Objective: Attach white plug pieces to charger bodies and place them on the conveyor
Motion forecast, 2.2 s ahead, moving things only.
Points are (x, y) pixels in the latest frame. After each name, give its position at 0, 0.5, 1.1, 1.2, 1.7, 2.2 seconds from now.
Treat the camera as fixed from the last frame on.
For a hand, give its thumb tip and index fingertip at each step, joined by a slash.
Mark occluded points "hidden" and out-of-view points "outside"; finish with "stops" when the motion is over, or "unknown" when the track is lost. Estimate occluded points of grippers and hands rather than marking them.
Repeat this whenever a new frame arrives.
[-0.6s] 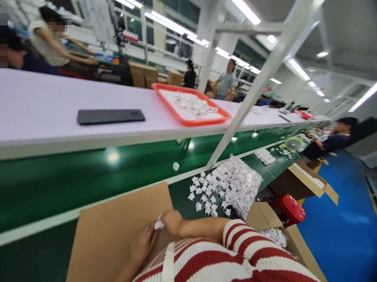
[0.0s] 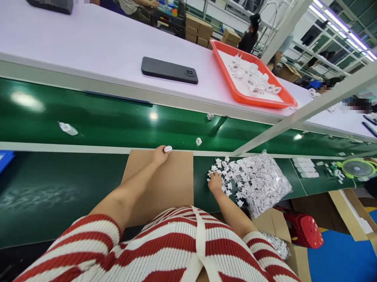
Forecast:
white charger body: (167, 149) (158, 141) (142, 139) stops
white plug piece: (169, 148) (158, 139) (142, 137) stops
white charger body: (199, 142) (199, 142) (190, 149) (189, 162) (179, 183) (177, 184)
white plug piece: hidden hidden (208, 176) (205, 177) (195, 182) (183, 181)
left hand: (169, 152)/(168, 149) (163, 143)/(154, 136) (192, 153)/(190, 150) (191, 164)/(189, 161) (185, 184)/(183, 179) (185, 184)/(183, 181)

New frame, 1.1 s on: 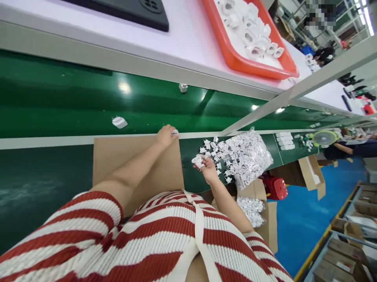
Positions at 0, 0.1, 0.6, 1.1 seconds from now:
white charger body: (175, 132) (175, 147) (169, 168) (167, 169)
white plug piece: (198, 161) (195, 161) (185, 166) (172, 167)
left hand: (178, 136)/(175, 132) (178, 148)/(175, 144) (174, 169)/(171, 164) (173, 168)/(172, 166)
right hand: (195, 163)/(196, 156) (192, 164)/(192, 158) (187, 167)/(183, 164) (175, 167)/(171, 167)

